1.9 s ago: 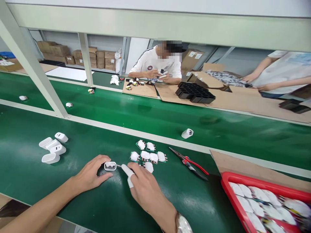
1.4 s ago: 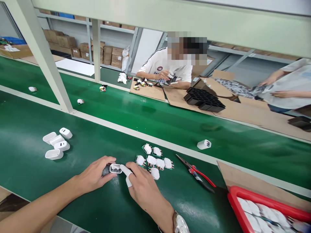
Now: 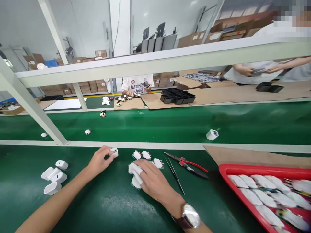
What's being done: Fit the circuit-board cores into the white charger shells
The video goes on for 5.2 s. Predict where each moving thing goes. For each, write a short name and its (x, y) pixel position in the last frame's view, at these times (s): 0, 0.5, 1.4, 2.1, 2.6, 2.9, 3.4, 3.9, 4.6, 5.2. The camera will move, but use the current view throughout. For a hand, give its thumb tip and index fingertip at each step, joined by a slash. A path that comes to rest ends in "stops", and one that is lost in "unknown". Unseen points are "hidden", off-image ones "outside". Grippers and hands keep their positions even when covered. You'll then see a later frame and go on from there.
white charger shell: (114, 153) (134, 133) stops
white charger shell: (59, 177) (59, 177) (59, 177) (81, 166) (106, 163) (107, 165) (103, 166) (102, 171) (105, 169) (107, 175)
white-topped circuit-board core: (88, 132) (96, 130) (120, 177) (120, 177) (119, 174) (119, 174) (117, 173) (112, 174) (114, 171) (111, 175)
left hand: (113, 155)/(112, 155) (99, 135)/(99, 128) (97, 175)/(95, 164) (84, 165)/(83, 158) (108, 169)/(106, 167) (108, 170)/(106, 170) (108, 172)/(103, 173) (97, 176)/(108, 169) (105, 174)/(104, 160) (109, 181)/(108, 162)
right hand: (142, 173)/(133, 168) (152, 169)/(143, 161) (137, 185)/(133, 183) (122, 185)/(125, 182) (121, 185)/(121, 182) (121, 187)/(118, 181) (124, 180)/(119, 173) (119, 177)/(114, 171) (122, 176)/(117, 171) (123, 182)/(117, 182)

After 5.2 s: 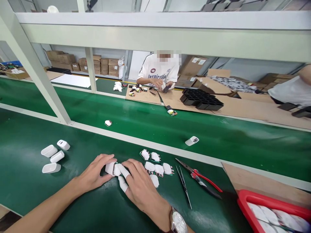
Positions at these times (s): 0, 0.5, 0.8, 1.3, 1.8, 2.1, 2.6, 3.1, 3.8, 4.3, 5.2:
white charger shell: (111, 168) (115, 170) (115, 172) (119, 172) (115, 175) (111, 180) (111, 180) (107, 181) (112, 180) (109, 177) (108, 175)
metal tweezers: (184, 186) (184, 186) (184, 186) (184, 186) (184, 186) (184, 186) (184, 186) (185, 181) (186, 174) (123, 175) (154, 169)
white-topped circuit-board core: (117, 170) (115, 173) (115, 173) (118, 174) (116, 174) stops
white-topped circuit-board core: (108, 123) (108, 123) (108, 123) (108, 123) (108, 123) (108, 123) (108, 123) (143, 138) (126, 163) stops
left hand: (111, 173)/(114, 155) (112, 179)/(116, 158) (111, 178)/(114, 168) (112, 177)/(115, 179) (112, 177)/(114, 180) (111, 178)/(113, 181) (111, 177)/(113, 180) (111, 177)/(112, 180) (113, 178)/(116, 164) (113, 179)/(116, 165) (114, 179)/(118, 175)
right hand: (128, 179)/(122, 177) (119, 179)/(116, 175) (119, 178)/(115, 172) (121, 178)/(116, 173) (123, 174)/(118, 166) (123, 175)/(112, 169) (125, 165)/(121, 159) (140, 138)/(139, 131) (191, 185)/(185, 177) (136, 188)/(130, 191) (136, 184)/(130, 189)

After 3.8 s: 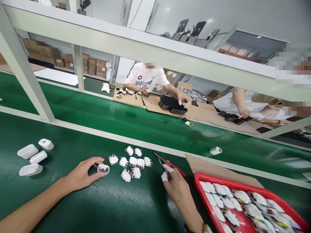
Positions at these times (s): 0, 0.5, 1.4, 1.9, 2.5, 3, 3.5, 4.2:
white charger shell: (103, 170) (103, 169) (103, 169) (102, 164) (102, 122) (151, 133) stops
white charger shell: (46, 144) (46, 144) (46, 144) (46, 144) (46, 144) (46, 144) (93, 144) (102, 163)
metal tweezers: (161, 164) (110, 169) (137, 162) (149, 159) (152, 159) (153, 159) (160, 170) (160, 170)
left hand: (102, 173)/(104, 160) (101, 174)/(104, 160) (102, 173)/(106, 169) (100, 162)/(101, 162) (104, 126)/(102, 126) (69, 129)/(67, 122) (91, 150)/(92, 141) (102, 171)/(105, 152)
right hand: (165, 172)/(161, 166) (123, 180)/(117, 183) (122, 176)/(117, 180) (155, 167)/(153, 167) (162, 169)/(157, 163) (162, 174)/(157, 165) (122, 157)/(122, 147) (116, 169)/(112, 161)

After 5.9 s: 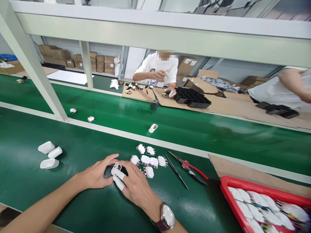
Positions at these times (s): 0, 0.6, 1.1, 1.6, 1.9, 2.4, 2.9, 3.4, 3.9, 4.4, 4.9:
white charger shell: (117, 170) (120, 167) (137, 171) (149, 123) (162, 129) stops
white charger shell: (50, 164) (50, 164) (50, 164) (50, 164) (50, 164) (50, 164) (48, 167) (108, 161) (110, 161) (113, 166) (115, 168)
white-topped circuit-board core: (91, 119) (91, 119) (91, 119) (111, 139) (122, 150) (139, 166) (126, 177) (119, 182) (129, 172) (129, 163) (129, 166)
white-topped circuit-board core: (73, 111) (73, 111) (73, 111) (73, 111) (112, 117) (132, 151) (123, 149) stops
left hand: (110, 178)/(119, 155) (115, 175)/(120, 170) (117, 170)/(120, 171) (122, 124)/(122, 117) (108, 119)/(105, 116) (120, 163)/(123, 144) (50, 169)/(51, 167) (115, 172)/(108, 163) (109, 169)/(115, 153) (113, 171)/(119, 154) (114, 173)/(120, 158)
right hand: (119, 176)/(113, 170) (136, 166)/(132, 158) (142, 168)/(137, 164) (144, 175)/(137, 172) (143, 175)/(140, 176) (143, 171)/(137, 170) (123, 172)/(122, 172) (119, 182)/(116, 170) (129, 183)/(120, 177) (128, 176)/(124, 173) (128, 178)/(123, 178)

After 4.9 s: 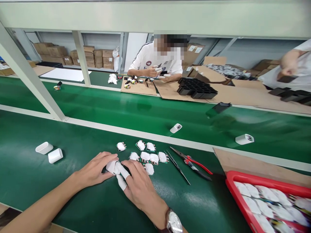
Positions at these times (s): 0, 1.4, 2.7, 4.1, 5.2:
white charger shell: (112, 166) (116, 170) (112, 168) (121, 172) (113, 118)
metal tweezers: (177, 167) (172, 161) (126, 166) (169, 155) (175, 168)
left hand: (112, 171)/(118, 156) (114, 174)/(120, 174) (113, 172)/(114, 157) (115, 171)/(118, 173) (51, 144)/(47, 142)
right hand: (126, 176)/(121, 176) (178, 169)/(175, 160) (138, 174)/(132, 177) (169, 164)/(164, 160) (132, 159)/(132, 159)

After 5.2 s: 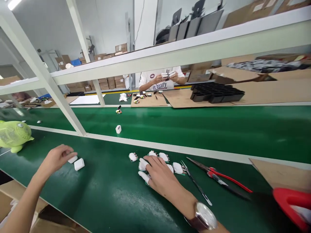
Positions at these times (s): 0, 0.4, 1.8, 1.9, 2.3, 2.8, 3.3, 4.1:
white charger shell: (79, 164) (89, 160) (123, 174) (123, 173) (125, 176) (127, 175) stops
metal tweezers: (196, 183) (196, 183) (196, 183) (196, 183) (196, 183) (196, 183) (196, 183) (190, 173)
white-topped circuit-board core: (133, 157) (123, 171) (128, 174) (128, 174) (126, 175) (126, 176) (127, 177) (129, 176)
left hand: (77, 153)/(74, 152) (92, 164)/(94, 152) (124, 179)/(126, 160) (124, 179)/(127, 160) (125, 181)/(128, 163) (125, 182)/(127, 161) (124, 181)/(128, 164) (126, 179)/(133, 175)
right hand: (144, 170)/(145, 169) (130, 176)/(127, 175) (135, 182)/(129, 171) (134, 183)/(129, 172) (131, 182)/(127, 175) (128, 183)/(125, 171) (136, 182)/(128, 176) (202, 187)/(196, 180)

